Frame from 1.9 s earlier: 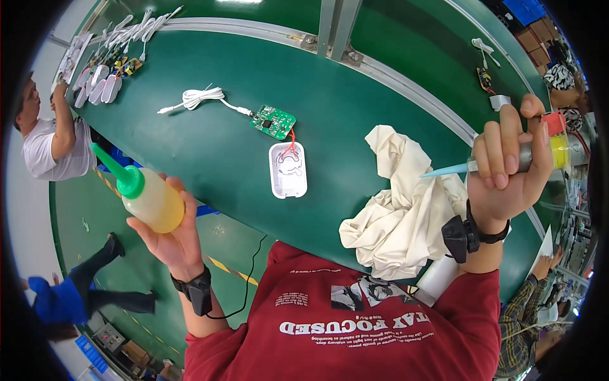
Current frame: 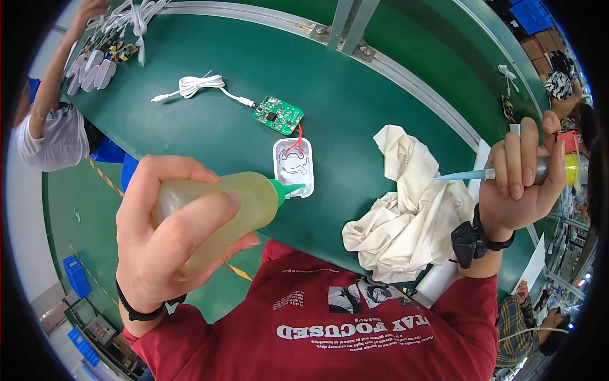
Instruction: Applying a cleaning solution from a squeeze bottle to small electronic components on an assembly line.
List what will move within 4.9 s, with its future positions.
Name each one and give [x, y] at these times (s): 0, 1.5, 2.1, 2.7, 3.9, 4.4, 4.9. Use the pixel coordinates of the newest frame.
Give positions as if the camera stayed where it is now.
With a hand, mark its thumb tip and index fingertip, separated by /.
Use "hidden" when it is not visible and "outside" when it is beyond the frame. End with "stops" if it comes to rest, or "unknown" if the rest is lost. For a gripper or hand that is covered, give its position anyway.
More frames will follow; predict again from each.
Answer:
squeeze bottle with green nozzle: [224, 211] [244, 211] [190, 199] [178, 141] [213, 24] stops
glue dispenser with blue tip: hidden [537, 164] [537, 172] [535, 177] hidden [534, 190] [537, 206]
circuit board with white case and cable: [278, 115] [278, 115] [278, 115] [278, 115] [278, 115] [285, 150] [397, 208]
left hand: [249, 239]/[236, 202] [252, 242]/[270, 221] [208, 230]/[152, 181] [144, 186]/[179, 116] [281, 108]/[246, 91] [271, 145]/[283, 121] [392, 222]/[397, 193]

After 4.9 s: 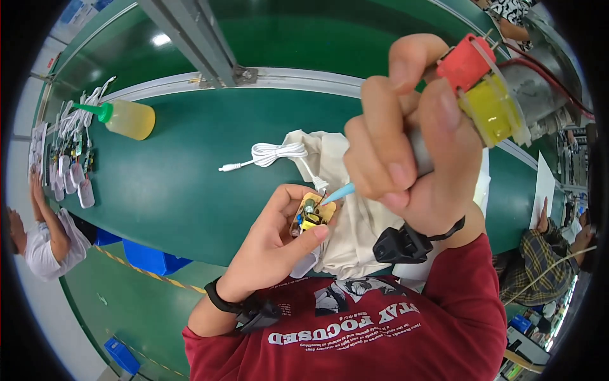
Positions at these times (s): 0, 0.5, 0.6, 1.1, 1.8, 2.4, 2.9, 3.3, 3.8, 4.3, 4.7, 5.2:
squeeze bottle with green nozzle: [128, 119] [128, 119] [128, 119] [128, 119] [128, 119] [128, 119] [128, 119] [128, 119] [128, 119] [128, 119] [129, 119] [89, 173]
glue dispenser with blue tip: [442, 138] [444, 141] [443, 144] [450, 140] [464, 134] [449, 122] [444, 116] [436, 121] [432, 114] [432, 114] [431, 115] [423, 97]
circuit board with white case and cable: [312, 215] [322, 212] [322, 212] [326, 211] [324, 213] outside [334, 27] stops
circuit board with white case and cable: [89, 161] [89, 161] [89, 161] [89, 161] [89, 161] [89, 161] [89, 161] [89, 161] [138, 169] [206, 179] stops
left hand: [322, 229]/[319, 199] [333, 229]/[329, 195] [334, 229]/[329, 194] [334, 227]/[329, 193] [321, 226]/[322, 192] [368, 8]/outside [132, 165]/[136, 158] [86, 186]/[78, 180] [146, 209]/[141, 187] [224, 231]/[199, 208] [141, 128]/[111, 120] [85, 186]/[88, 155]
right hand: [455, 72]/[394, 69] [423, 82]/[408, 94] [417, 89]/[409, 102] [407, 91]/[410, 111] [462, 73]/[404, 33] [473, 87]/[421, 37] [468, 74]/[429, 43] [451, 76]/[422, 45] [444, 69]/[418, 38] unknown

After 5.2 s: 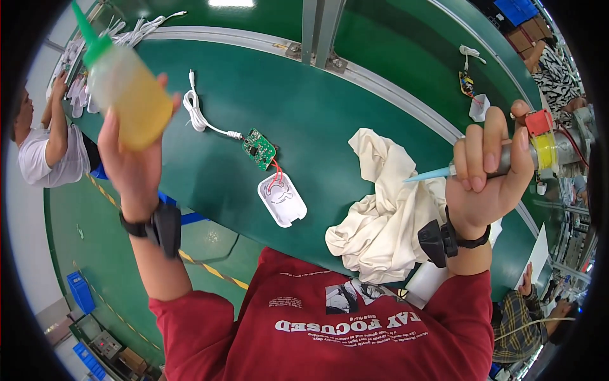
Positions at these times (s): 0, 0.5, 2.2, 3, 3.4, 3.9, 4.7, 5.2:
squeeze bottle with green nozzle: [128, 93] [133, 224] [258, 249] [260, 252] [255, 257] [253, 263] [169, 201] [145, 137]
left hand: [119, 106]/[132, 74] [107, 241]/[120, 199] [264, 266]/[256, 242] [264, 268]/[264, 244] [252, 274]/[264, 253] [245, 276]/[253, 256] [135, 230]/[162, 176] [123, 178]/[156, 118]

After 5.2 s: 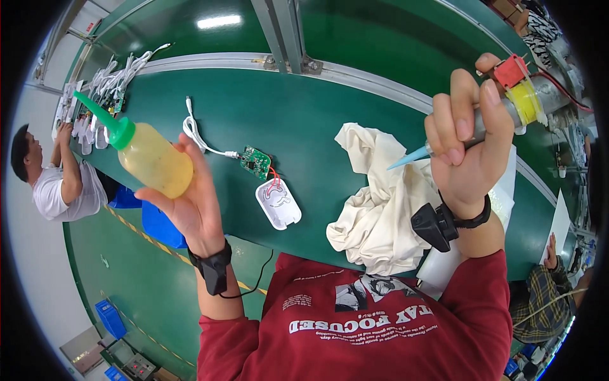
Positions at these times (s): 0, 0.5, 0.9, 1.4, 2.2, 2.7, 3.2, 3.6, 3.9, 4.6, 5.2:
squeeze bottle with green nozzle: [152, 159] [149, 98] [156, 106] stops
glue dispenser with blue tip: [488, 121] [488, 121] [489, 120] [487, 122] [486, 145] [489, 151] [490, 152] [490, 147] [489, 143] [506, 138] [493, 134]
circuit board with white case and cable: [256, 162] [256, 162] [256, 162] [255, 160] [362, 208] [376, 205] [381, 203] [383, 203] [384, 203] [415, 21] outside
left hand: [138, 197]/[161, 143] [157, 100]/[145, 99] [172, 138]/[152, 139] [262, 155]/[239, 150] [367, 225]/[367, 202] [378, 224]/[380, 198] [378, 223]/[383, 199] [377, 227]/[382, 200] [375, 227]/[380, 197] [415, 33]/[418, 9] [222, 175]/[232, 163]
right hand: [497, 85]/[474, 55] [491, 85]/[472, 54] [499, 85]/[476, 56] [495, 84]/[475, 53] [513, 103]/[462, 67] [490, 125]/[462, 78] [479, 128]/[459, 86] [480, 114]/[464, 87] [483, 111]/[459, 63] [510, 108]/[479, 55] [505, 100]/[480, 62]

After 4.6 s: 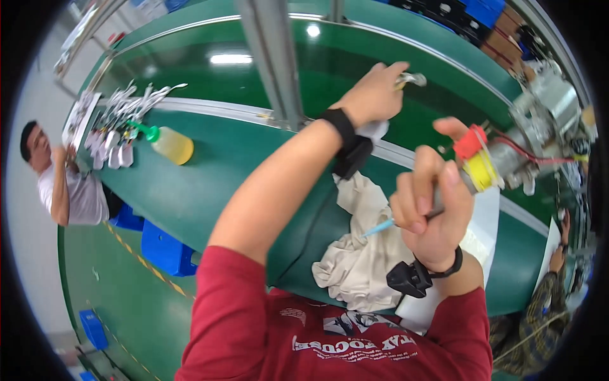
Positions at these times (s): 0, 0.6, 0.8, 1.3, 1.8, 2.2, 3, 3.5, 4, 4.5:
squeeze bottle with green nozzle: [171, 145] [171, 145] [171, 145] [171, 145] [171, 145] [171, 145] [171, 145] [168, 140] [197, 247] [192, 234]
glue dispenser with blue tip: [455, 188] [449, 184] [446, 183] [450, 182] [448, 177] [443, 180] [445, 181] [440, 178] stops
circuit board with white case and cable: [398, 84] [353, 74] stops
circuit board with white case and cable: hidden hidden hidden [145, 127] [145, 137] [175, 192] [239, 205] stops
left hand: [401, 92]/[405, 68] [228, 214]/[237, 205] [163, 191]/[164, 185] [149, 149]/[145, 140] [141, 165]/[135, 165] [202, 226]/[192, 228] [186, 167]/[157, 156] [170, 136]/[163, 129] [172, 251]/[199, 222] [164, 252]/[182, 222]
right hand: [456, 162]/[436, 119] [457, 154]/[441, 122] [454, 150]/[437, 123] [461, 152]/[446, 131] [458, 147]/[442, 127] [454, 149]/[439, 128] [456, 150]/[435, 126] [452, 148]/[432, 125] [455, 138]/[431, 115] [456, 140]/[430, 116]

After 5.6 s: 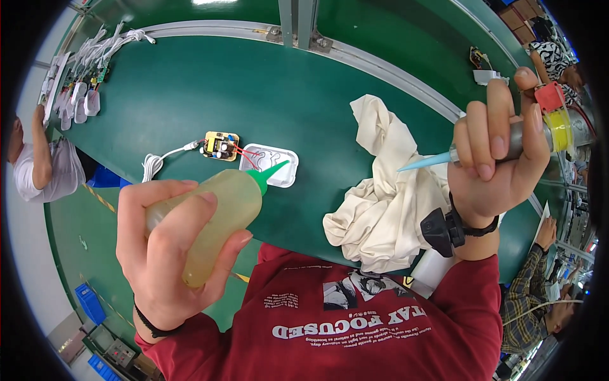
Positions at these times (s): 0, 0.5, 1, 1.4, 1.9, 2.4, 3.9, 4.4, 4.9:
squeeze bottle with green nozzle: [211, 217] [218, 209] [225, 203] [234, 203] [234, 211] [192, 202] [112, 141] [154, 69] [163, 69]
left hand: [239, 234]/[209, 200] [242, 224]/[221, 188] [246, 219]/[230, 185] [251, 219]/[239, 183] [248, 233]/[243, 195] [209, 222]/[169, 178] [94, 206]/[140, 101] [174, 75]/[154, 61] [186, 138]/[170, 126]

